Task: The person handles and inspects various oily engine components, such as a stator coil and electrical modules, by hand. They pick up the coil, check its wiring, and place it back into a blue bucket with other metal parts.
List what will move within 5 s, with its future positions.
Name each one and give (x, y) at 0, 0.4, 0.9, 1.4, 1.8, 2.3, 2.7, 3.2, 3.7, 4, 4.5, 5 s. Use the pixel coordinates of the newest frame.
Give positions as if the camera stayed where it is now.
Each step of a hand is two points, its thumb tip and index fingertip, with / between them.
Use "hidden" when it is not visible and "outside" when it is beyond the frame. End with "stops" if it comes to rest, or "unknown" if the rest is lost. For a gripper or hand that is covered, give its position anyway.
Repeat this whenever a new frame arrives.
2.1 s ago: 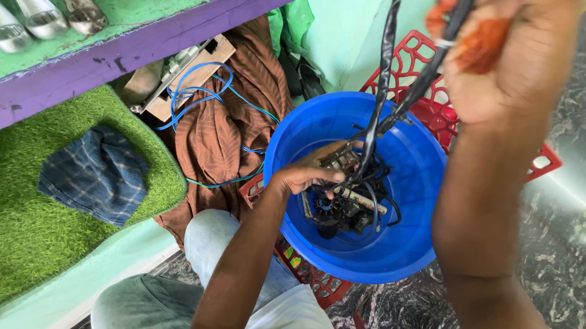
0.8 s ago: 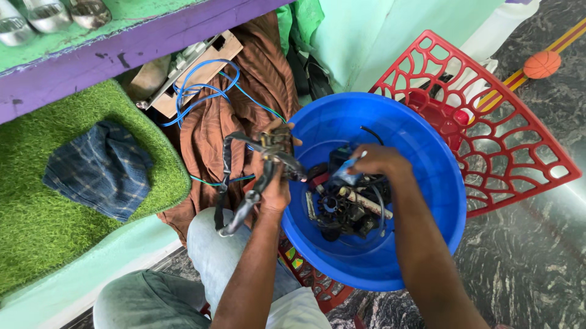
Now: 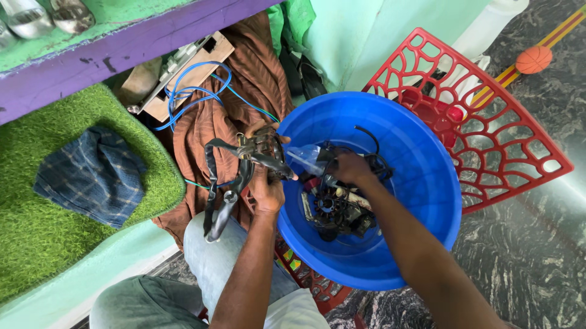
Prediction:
large copper stator coil with black cable: (264, 149) (266, 149) (269, 150) (268, 146) (269, 145) (268, 145) (271, 144) (276, 149) (267, 147) (260, 150) (261, 143) (265, 145)
clear bluish plastic bag: (307, 158) (299, 190) (304, 205) (326, 171) (369, 135) (336, 147) stops
left hand: (261, 162)/(268, 147) (271, 165)/(272, 154) (275, 164)/(272, 155) (275, 160)/(268, 146) (279, 154)/(275, 145) (273, 168)/(277, 161) (271, 155)/(268, 133) (269, 168)/(274, 125) (262, 163)/(268, 140) (261, 161)/(266, 152) (236, 149)/(259, 127) (247, 147)/(261, 124)
right hand: (326, 171)/(335, 152) (321, 193)/(314, 154) (306, 225)/(301, 185) (309, 183)/(312, 171) (338, 145)/(347, 140) (348, 166)/(370, 150) (344, 169)/(367, 153) (323, 179)/(329, 152) (286, 188)/(282, 171) (302, 184)/(297, 166) (356, 176)/(355, 170) (320, 223)/(321, 195)

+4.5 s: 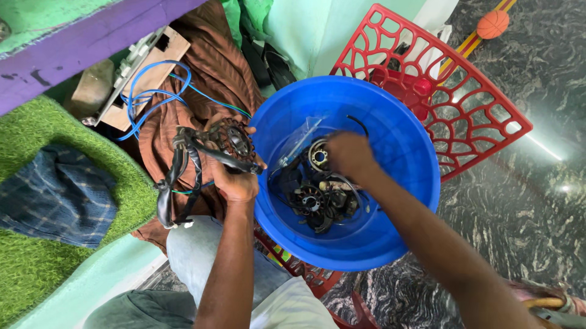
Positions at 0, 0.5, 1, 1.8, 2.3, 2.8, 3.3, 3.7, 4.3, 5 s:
large copper stator coil with black cable: (231, 142) (234, 143) (235, 141) (235, 143) (237, 190) (245, 241) (239, 273) (234, 224) (213, 172) (263, 151)
left hand: (205, 151)/(227, 125) (215, 148)/(228, 122) (224, 147)/(231, 118) (221, 151)/(227, 125) (193, 178)/(238, 155) (198, 202)/(265, 199) (199, 218)/(267, 213) (183, 175)/(240, 174) (232, 155)/(218, 131) (194, 125)/(278, 106)
right hand: (334, 161)/(332, 155) (305, 213)/(303, 185) (321, 163)/(331, 149) (344, 149)/(349, 140) (331, 153)/(332, 148) (225, 240)/(215, 180) (329, 170)/(324, 98) (302, 173)/(310, 129) (380, 161)/(395, 127) (305, 192)/(310, 153)

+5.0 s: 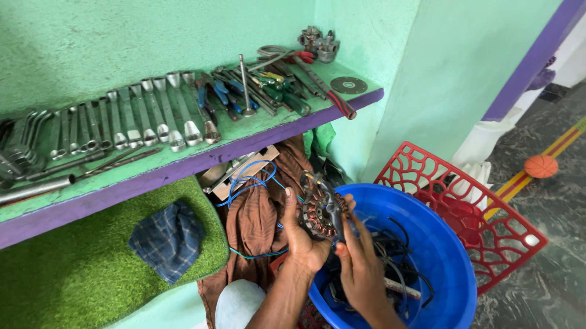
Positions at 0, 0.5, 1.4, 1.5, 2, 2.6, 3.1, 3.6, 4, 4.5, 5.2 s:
large copper stator coil with black cable: (320, 213) (352, 225) (326, 226) (326, 225) (345, 226) (327, 239) (290, 205) (300, 196) (299, 197) (296, 198) (282, 209)
left hand: (286, 191)/(332, 189) (311, 200)/(357, 201) (323, 206)/(331, 208) (318, 202)/(326, 200) (321, 213)/(320, 200) (336, 247)/(342, 221) (297, 198)/(298, 190) (300, 188)/(293, 181) (287, 185)/(289, 183) (278, 196)/(284, 188) (296, 224)/(290, 195)
right hand: (342, 246)/(348, 219) (333, 266)/(351, 223) (368, 246)/(370, 228) (357, 250)/(360, 234) (355, 240)/(349, 230) (345, 232)/(342, 220) (338, 222)/(339, 207) (341, 236)/(345, 213) (321, 232)/(333, 211) (312, 204)/(324, 196) (285, 207)/(302, 177)

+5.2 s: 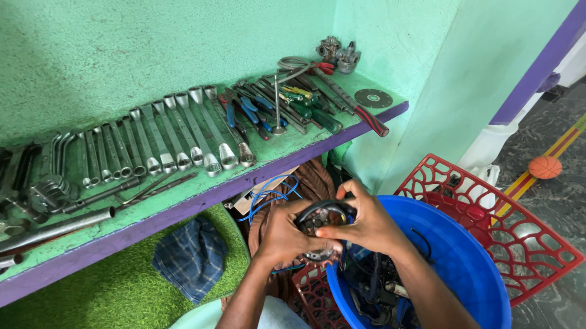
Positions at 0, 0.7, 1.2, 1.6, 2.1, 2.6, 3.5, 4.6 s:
large copper stator coil with black cable: (320, 234) (336, 210) (314, 232) (306, 244) (291, 206) (308, 202) (310, 211) (301, 212)
left hand: (337, 250)/(327, 219) (336, 199)/(317, 189) (313, 221)/(294, 179) (320, 237)/(321, 221) (287, 192)/(287, 183) (296, 190)/(300, 187) (302, 196)/(303, 192) (280, 196)/(283, 189)
right hand: (323, 231)/(338, 199) (334, 222)/(354, 203) (325, 230)/(330, 184) (317, 238)/(317, 172) (330, 231)/(331, 218) (345, 244)/(352, 226) (340, 245)/(345, 230) (348, 247)/(346, 231)

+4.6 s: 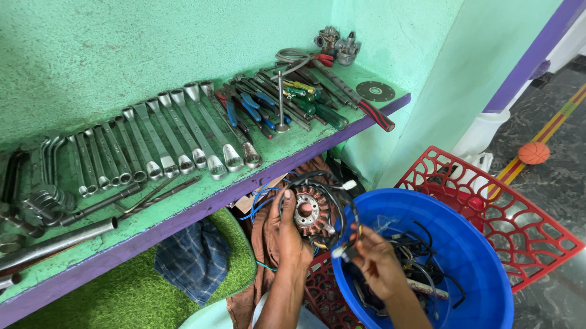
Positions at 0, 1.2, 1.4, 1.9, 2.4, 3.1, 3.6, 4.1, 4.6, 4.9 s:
large copper stator coil with black cable: (308, 210) (323, 231) (322, 234) (314, 220) (319, 228) (368, 220) (385, 188) (389, 73) (354, 73) (358, 70)
left hand: (286, 195)/(288, 188) (313, 208)/(319, 207) (316, 211)/(319, 207) (313, 208)/(298, 193) (306, 222)/(295, 205) (362, 239)/(335, 216) (381, 201)/(359, 187) (384, 139)/(362, 111) (360, 145)/(355, 115) (361, 143)/(356, 114)
right hand: (356, 244)/(352, 227) (353, 245)/(347, 224) (367, 237)/(359, 228) (339, 281)/(338, 265) (341, 265)/(329, 274) (386, 220)/(390, 205) (392, 207)/(411, 184) (405, 71)/(403, 68) (363, 65)/(372, 72) (356, 84)/(375, 65)

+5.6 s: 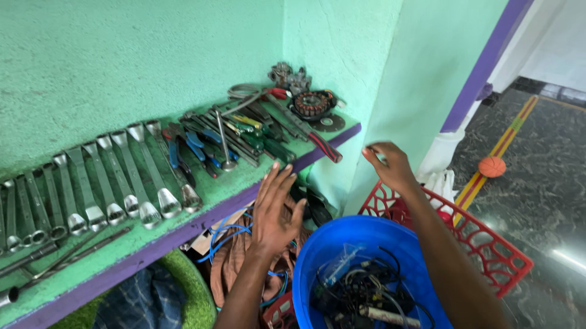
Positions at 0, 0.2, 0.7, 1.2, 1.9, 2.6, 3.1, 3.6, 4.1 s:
small dark stator coil with silver hub: hidden hidden hidden hidden hidden (369, 274) (368, 278) (363, 275) (380, 258)
left hand: (303, 203)/(295, 177) (303, 230)/(296, 213) (342, 256)/(343, 258) (346, 271)/(341, 270) (345, 272)/(340, 271) (364, 283)/(353, 272) (361, 274)/(350, 271) (354, 271)/(348, 268) (370, 293)/(336, 260)
right hand: (365, 153)/(368, 148) (388, 207)/(385, 208) (388, 247)/(391, 248) (382, 279)/(381, 277) (364, 300)/(366, 289) (375, 271)/(380, 266) (370, 265)/(371, 260) (364, 263)/(372, 260) (392, 241)/(390, 247)

